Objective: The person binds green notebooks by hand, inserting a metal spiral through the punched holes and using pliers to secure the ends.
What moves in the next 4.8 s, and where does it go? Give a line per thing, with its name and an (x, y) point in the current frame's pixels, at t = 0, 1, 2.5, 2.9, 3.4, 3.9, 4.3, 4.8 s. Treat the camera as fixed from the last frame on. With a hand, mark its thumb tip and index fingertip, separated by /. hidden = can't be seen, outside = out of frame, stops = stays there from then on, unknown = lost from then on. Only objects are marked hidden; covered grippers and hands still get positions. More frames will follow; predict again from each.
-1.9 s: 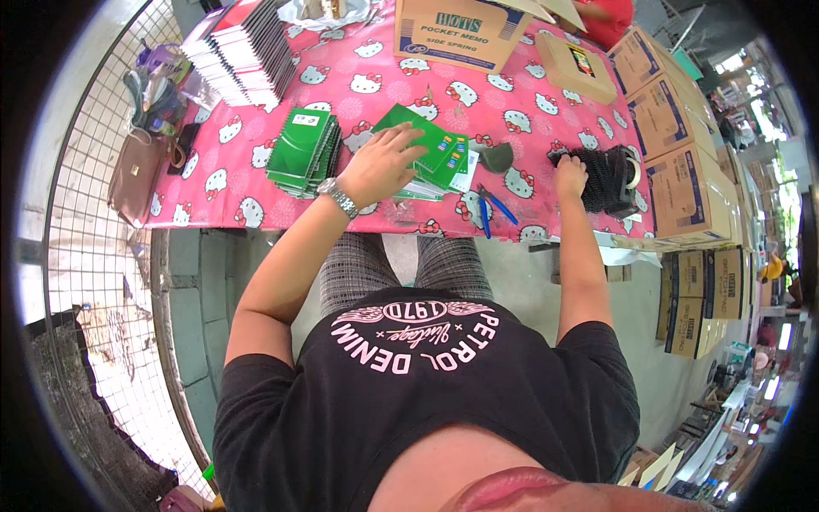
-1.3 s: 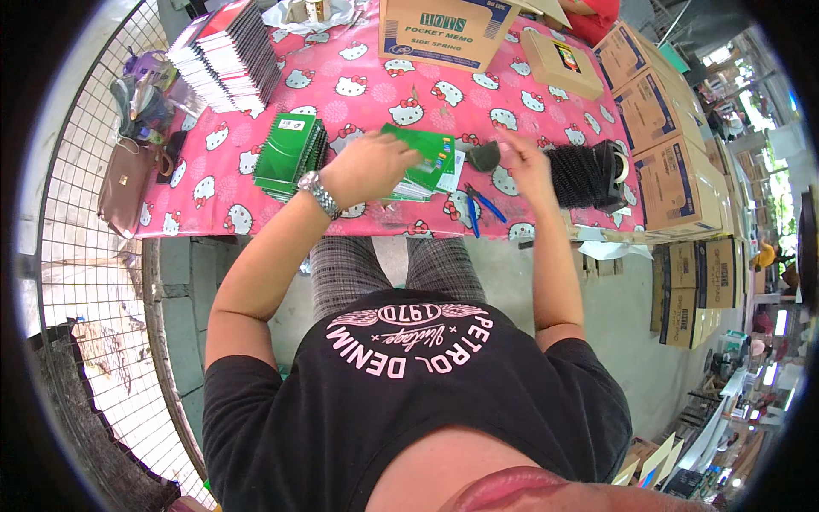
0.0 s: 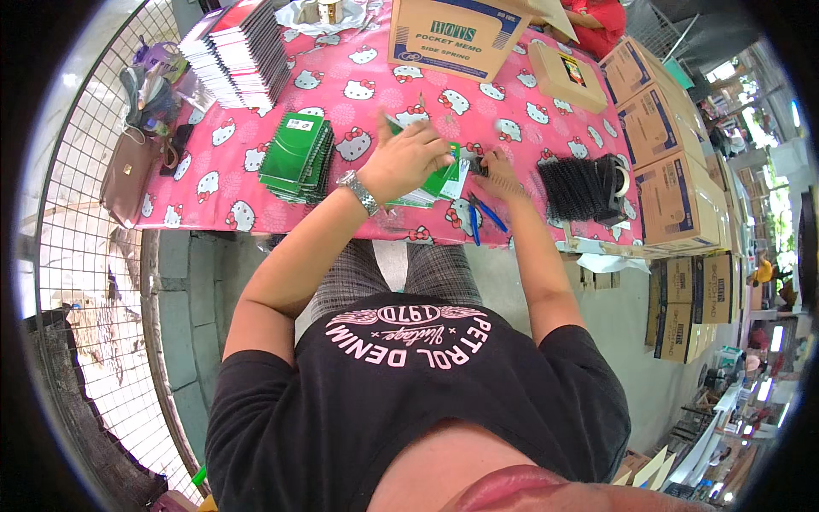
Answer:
blue-handled pliers: (481, 215) (481, 215) (486, 193) (414, 171) (472, 205) (469, 217) stops
dark grey rubber pad: (479, 165) (460, 145) (475, 164) stops
green notebook: (429, 166) (426, 168) (423, 153) (427, 141) (282, 139) (290, 149) stops
black metal spiral: (493, 186) (455, 172) (428, 122) (427, 124) (371, 136) (312, 153) stops
black metal spiral: hidden hidden hidden hidden hidden (535, 185) (531, 187) (482, 162)
left hand: (445, 167)/(438, 147) (436, 172)/(428, 142) (398, 133)/(394, 125) (391, 144)/(392, 135) (318, 93)/(323, 89) (397, 165)/(404, 147) (411, 183)/(425, 174) (438, 159)/(438, 146)
right hand: (480, 164)/(487, 157) (473, 159)/(456, 143) (470, 200)/(487, 182) (411, 175)/(415, 156) (472, 207)/(479, 190) (516, 185)/(527, 177) (512, 186)/(512, 174) (471, 164)/(465, 148)

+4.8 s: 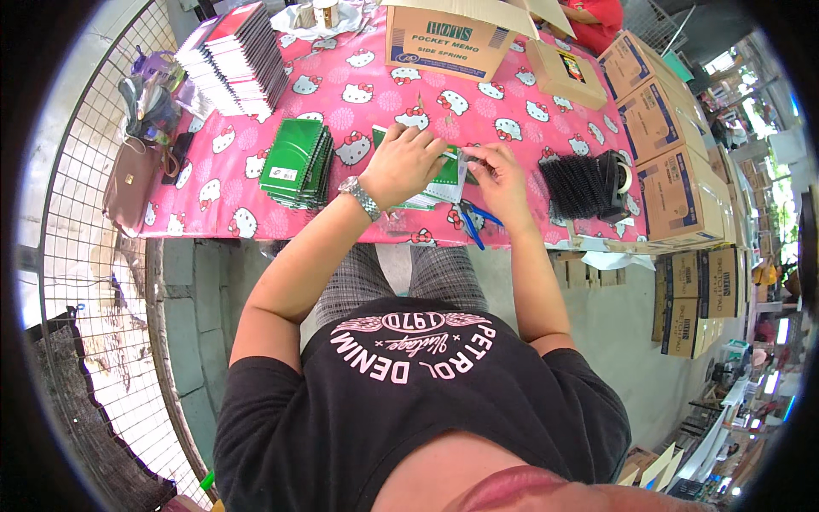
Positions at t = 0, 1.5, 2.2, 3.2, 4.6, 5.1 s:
blue-handled pliers: (473, 219) (473, 219) (473, 219) (473, 219) (425, 179) (481, 220)
dark grey rubber pad: (475, 170) (488, 154) (461, 152) (482, 135) (484, 167) (484, 167)
green notebook: (420, 160) (422, 164) (426, 162) (426, 158) (421, 142) (286, 150)
black metal spiral: (484, 164) (465, 179) (443, 163) (432, 136) (422, 126) (265, 144)
left hand: (439, 162)/(439, 149) (438, 174)/(432, 149) (441, 180)/(432, 149) (410, 142)/(403, 126) (384, 144)/(383, 138) (262, 161)/(257, 159)
right hand: (473, 166)/(466, 150) (490, 154)/(465, 146) (472, 159)/(453, 152) (467, 150)/(478, 137) (434, 179)/(434, 161) (510, 191)/(519, 185)

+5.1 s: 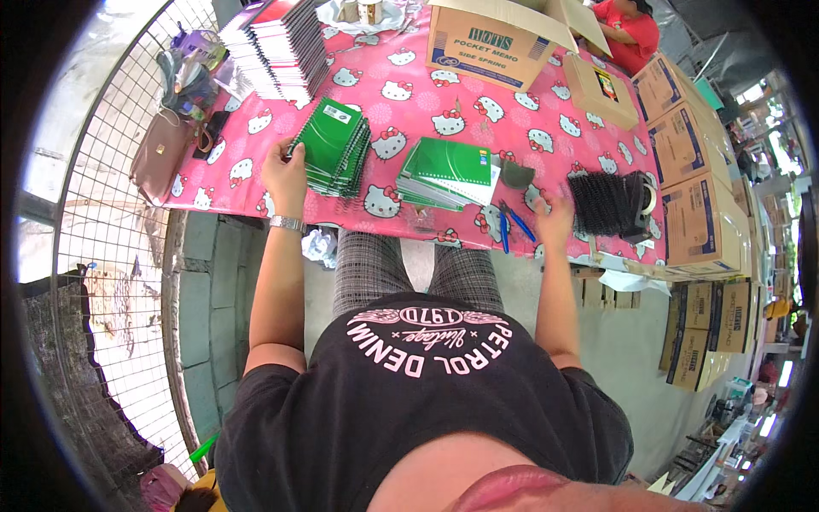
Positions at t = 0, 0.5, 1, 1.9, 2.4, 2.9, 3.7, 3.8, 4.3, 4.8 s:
dark grey rubber pad: (516, 174) (516, 174) (516, 174) (516, 174) hidden hidden (503, 157) (504, 163) (492, 155) (492, 138)
black metal spiral: hidden (576, 193) (565, 184) (513, 176) (508, 178) (509, 185) (504, 185) (491, 178) (470, 162) (457, 147)
left hand: (301, 144)/(295, 141) (394, 156)/(391, 139) (447, 189)/(457, 174) (476, 175)/(476, 161) (483, 170)/(475, 159) (471, 178)/(475, 161) (469, 178)/(462, 157) (470, 178)/(462, 156) (466, 179)/(461, 152) (449, 157)/(443, 134)
right hand: (538, 202)/(548, 197) (572, 199)/(575, 196) (560, 185)/(557, 169) (499, 174)/(497, 157) (495, 180)/(488, 162) (493, 178)/(491, 160) (513, 174)/(490, 151) (506, 174)/(487, 153) (507, 171)/(485, 151) (502, 149)/(477, 130)

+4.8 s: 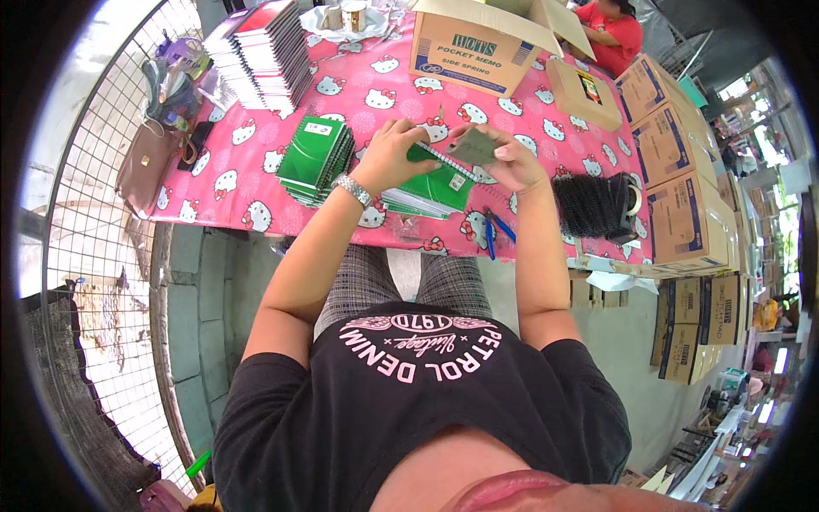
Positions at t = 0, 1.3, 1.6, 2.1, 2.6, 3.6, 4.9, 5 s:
blue-handled pliers: (494, 229) (450, 185) (432, 184) (440, 193) (492, 230) stops
dark grey rubber pad: (476, 147) (491, 179) stops
green notebook: (435, 177) (437, 167) (439, 160) (438, 139) (314, 156) stops
black metal spiral: (442, 156) (445, 141) (446, 143) (444, 134) (410, 140) (335, 157) stops
black metal spiral: hidden hidden hidden hidden hidden (510, 180) (485, 189) (491, 195)
left hand: (432, 166)/(426, 143) (420, 153)/(416, 144) (413, 159)/(414, 147) (404, 153)/(402, 140) (332, 130)/(339, 112) (447, 172)/(444, 161) (459, 183)/(459, 169) (460, 184)/(460, 171)
right hand: (486, 157)/(461, 138) (449, 199)/(465, 164) (432, 200)/(442, 161) (448, 196)/(445, 177) (536, 201)/(545, 194) (499, 178)/(495, 163) (482, 164)/(481, 157) (485, 164)/(497, 162)

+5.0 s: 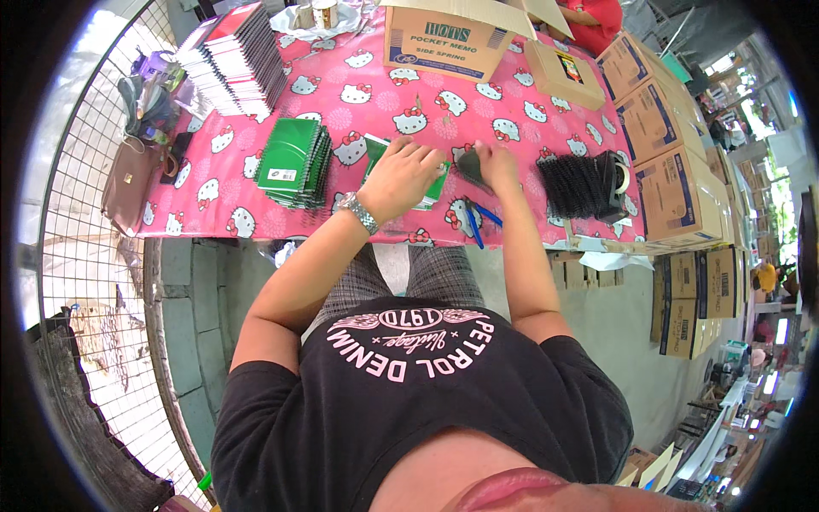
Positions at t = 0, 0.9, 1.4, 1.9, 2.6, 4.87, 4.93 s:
dark grey rubber pad: (471, 166) (453, 169) (448, 164) (427, 143) (461, 136) (465, 174) (465, 174)
green notebook: (407, 168) (412, 174) (416, 175) (412, 171) (417, 164) (281, 157) (281, 157)
black metal spiral: (470, 182) (448, 180) (441, 174) (420, 156) (424, 144) (261, 155) (261, 155)
left hand: (436, 174)/(435, 161) (433, 184)/(424, 161) (431, 184)/(424, 156) (413, 164)/(405, 137) (404, 150)/(397, 135) (410, 202)/(421, 187) (407, 200)/(419, 188)
right hand: (463, 151)/(475, 148) (465, 176)/(445, 150) (466, 171)/(441, 146) (456, 154)/(429, 128) (449, 153)/(448, 133) (550, 170)/(552, 162) (545, 168)/(548, 160)

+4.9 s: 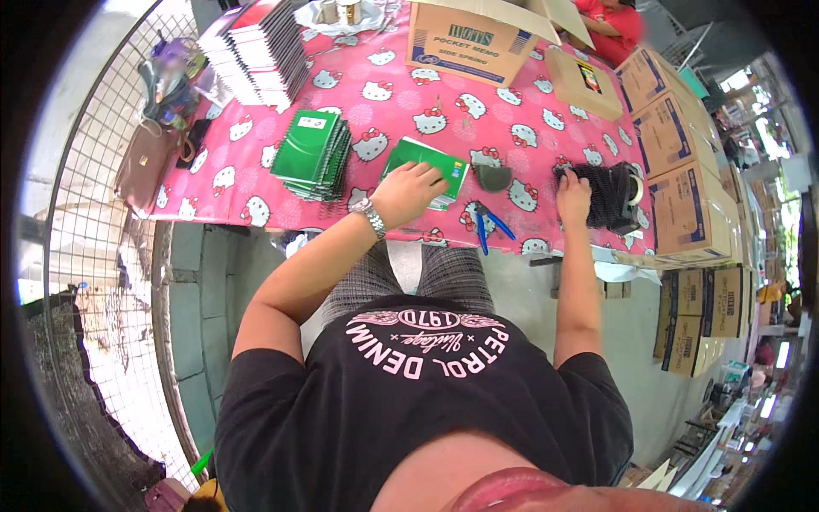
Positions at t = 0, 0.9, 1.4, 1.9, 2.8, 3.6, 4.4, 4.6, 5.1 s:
dark grey rubber pad: (493, 177) (493, 177) (493, 177) (493, 177) (493, 177) hidden (475, 163) (475, 167) (457, 145)
black metal spiral: (563, 179) (491, 183) (496, 187) (468, 183) (473, 165) (471, 162) (462, 171) (454, 172) (444, 156)
left hand: (426, 198)/(439, 187) (435, 188)/(435, 182) (429, 185)/(434, 177) (445, 164)/(450, 151) (452, 169)/(447, 157) (463, 167)/(449, 149) (459, 184)/(446, 153) (454, 181)/(445, 153) (430, 165)/(421, 139)
right hand: (564, 178)/(568, 171) (482, 191)/(477, 174) (489, 185)/(485, 170) (462, 183)/(453, 166) (475, 165)/(469, 151) (484, 163)/(497, 151) (481, 152)/(467, 153) (500, 168)/(469, 154) (456, 153)/(451, 149)

